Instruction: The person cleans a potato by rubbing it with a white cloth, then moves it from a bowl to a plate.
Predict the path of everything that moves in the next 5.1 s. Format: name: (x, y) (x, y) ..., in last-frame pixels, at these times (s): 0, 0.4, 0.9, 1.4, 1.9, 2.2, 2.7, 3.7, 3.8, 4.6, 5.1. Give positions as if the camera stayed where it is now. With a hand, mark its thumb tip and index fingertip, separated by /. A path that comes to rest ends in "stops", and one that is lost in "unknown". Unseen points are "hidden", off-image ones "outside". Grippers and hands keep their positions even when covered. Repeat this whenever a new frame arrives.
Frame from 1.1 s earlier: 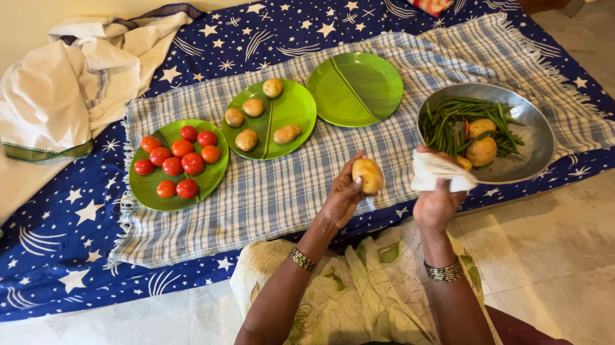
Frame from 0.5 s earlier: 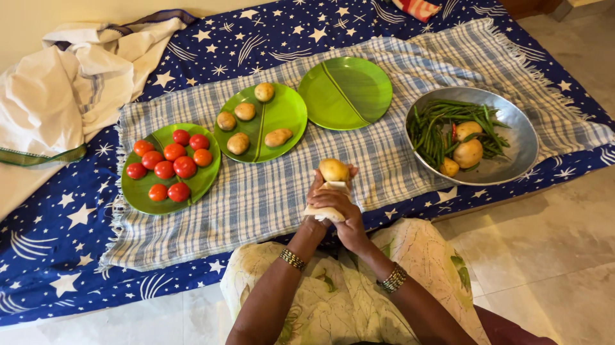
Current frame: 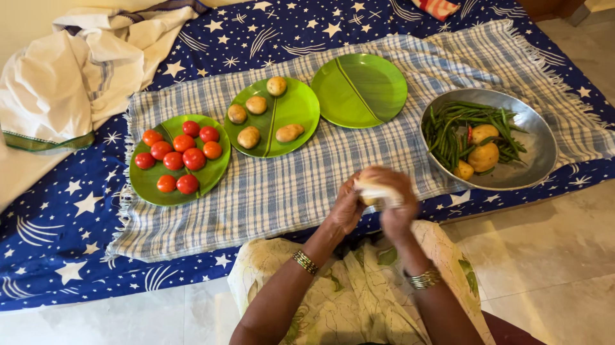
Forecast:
yellow-brown potato: (341, 170) (341, 170) (372, 184) (343, 171) (363, 180) (334, 165) (367, 182) (362, 179) (359, 177) (351, 170) (344, 171)
small white cloth: (379, 193) (332, 207) (402, 180) (346, 191) (379, 177) (344, 189) (376, 182) (373, 179) (370, 179) (403, 173) (354, 188)
left hand: (359, 182)/(373, 173) (318, 170)/(348, 171) (349, 171)/(370, 171) (309, 172)/(338, 165) (349, 170)/(355, 165) (315, 166)/(329, 152) (362, 175)/(369, 167) (374, 191)/(371, 158) (367, 189)/(365, 157) (346, 167)/(353, 160) (327, 164)/(350, 165)
right hand: (377, 182)/(372, 178) (328, 211)/(320, 208) (400, 172)/(397, 166) (346, 191)/(337, 189) (379, 177)/(373, 166) (348, 190)/(338, 182) (379, 181)/(374, 171) (378, 177)/(373, 169) (372, 179)/(368, 169) (408, 171)/(399, 162) (355, 188)/(348, 179)

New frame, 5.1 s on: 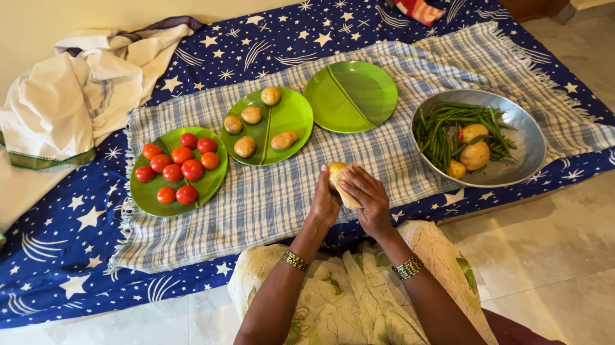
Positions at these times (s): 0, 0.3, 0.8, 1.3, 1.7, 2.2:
yellow-brown potato: (337, 174) (328, 173) (359, 182) (355, 174) (359, 173) (369, 188)
small white cloth: (347, 191) (370, 190) (373, 182) (386, 176) (360, 190) (402, 170)
left hand: (321, 168)/(344, 168) (308, 162)/(336, 167) (363, 187)/(363, 170) (365, 194)/(345, 153) (373, 200)/(358, 157) (375, 208)/(371, 168)
right hand: (348, 191)/(340, 182) (366, 179)/(363, 175) (374, 178)/(368, 170) (389, 175)/(384, 166) (365, 186)/(357, 178) (405, 170)/(401, 162)

